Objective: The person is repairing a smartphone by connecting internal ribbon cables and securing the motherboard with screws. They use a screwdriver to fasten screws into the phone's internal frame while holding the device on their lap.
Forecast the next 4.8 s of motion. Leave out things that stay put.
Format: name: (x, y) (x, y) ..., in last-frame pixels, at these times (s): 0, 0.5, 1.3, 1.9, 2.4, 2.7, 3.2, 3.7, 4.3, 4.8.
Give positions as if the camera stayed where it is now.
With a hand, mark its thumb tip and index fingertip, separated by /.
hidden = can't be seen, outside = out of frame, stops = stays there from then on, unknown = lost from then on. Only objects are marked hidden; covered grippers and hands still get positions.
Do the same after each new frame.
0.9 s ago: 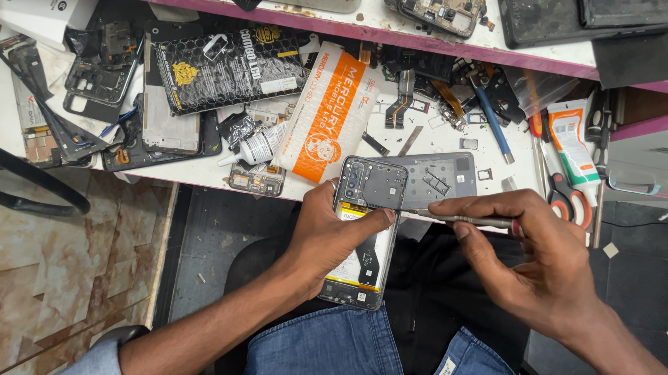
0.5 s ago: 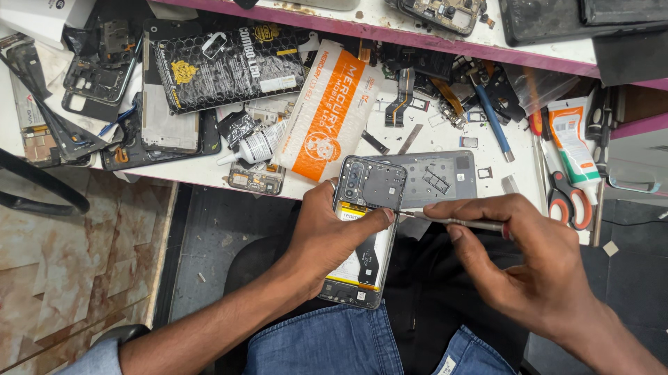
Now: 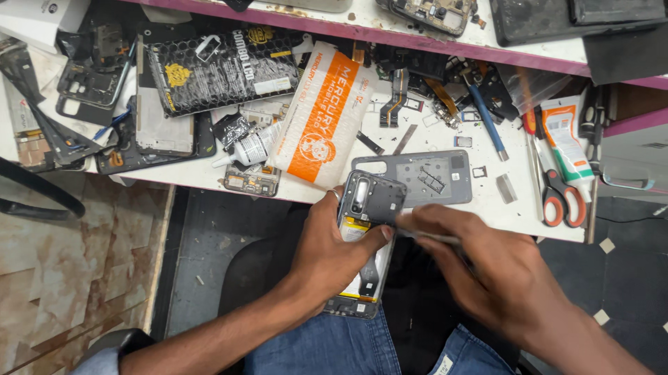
opened smartphone with exposed battery: (363, 246) (363, 263) (354, 258) (350, 235) (351, 233) (351, 234) (352, 231) (360, 230) (361, 230) (359, 236)
silver screwdriver with red cap: (438, 237) (431, 243) (433, 240) (471, 161) (468, 162) (465, 162) (481, 174) (479, 170) stops
left hand: (392, 230)/(379, 200) (392, 246)/(381, 219) (384, 242)/(375, 220) (376, 211)/(366, 194) (373, 210)/(362, 193) (374, 210)/(364, 192) (374, 208)/(366, 190) (384, 214)/(376, 193) (385, 215)/(374, 197) (384, 216)/(378, 202)
right hand: (421, 249)/(425, 213) (399, 250)/(424, 220) (411, 244)/(435, 231) (478, 159)/(484, 155) (473, 160)/(478, 156) (469, 161)/(474, 158) (492, 165)/(497, 161) (501, 154)/(493, 154) (494, 156)/(489, 156) (487, 170)/(494, 160)

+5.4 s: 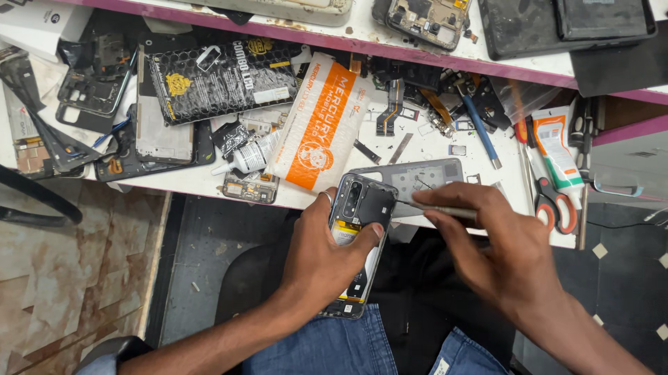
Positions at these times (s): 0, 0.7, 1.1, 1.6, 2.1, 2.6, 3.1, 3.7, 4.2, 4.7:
opened smartphone with exposed battery: (355, 246) (356, 258) (358, 255) (353, 240) (360, 194) (415, 311) (367, 261) stops
silver screwdriver with red cap: (454, 211) (457, 202) (460, 201) (524, 181) (481, 275) (468, 232) (492, 178) (480, 185) (494, 186) (479, 190)
left hand: (380, 226)/(358, 203) (382, 235)/(370, 212) (382, 231)/(367, 205) (372, 209)/(368, 196) (271, 138)/(339, 131) (414, 251)/(459, 321) (335, 184)/(402, 228) (335, 180)/(401, 222) (351, 184)/(402, 218) (406, 241)/(399, 235)
right hand: (433, 217)/(444, 183) (430, 205)/(444, 180) (436, 208)/(461, 184) (494, 163)/(515, 161) (419, 239)/(408, 237) (452, 237)/(455, 259) (497, 167)/(515, 159) (481, 173)/(497, 168) (506, 167)/(517, 161) (494, 174)/(502, 165)

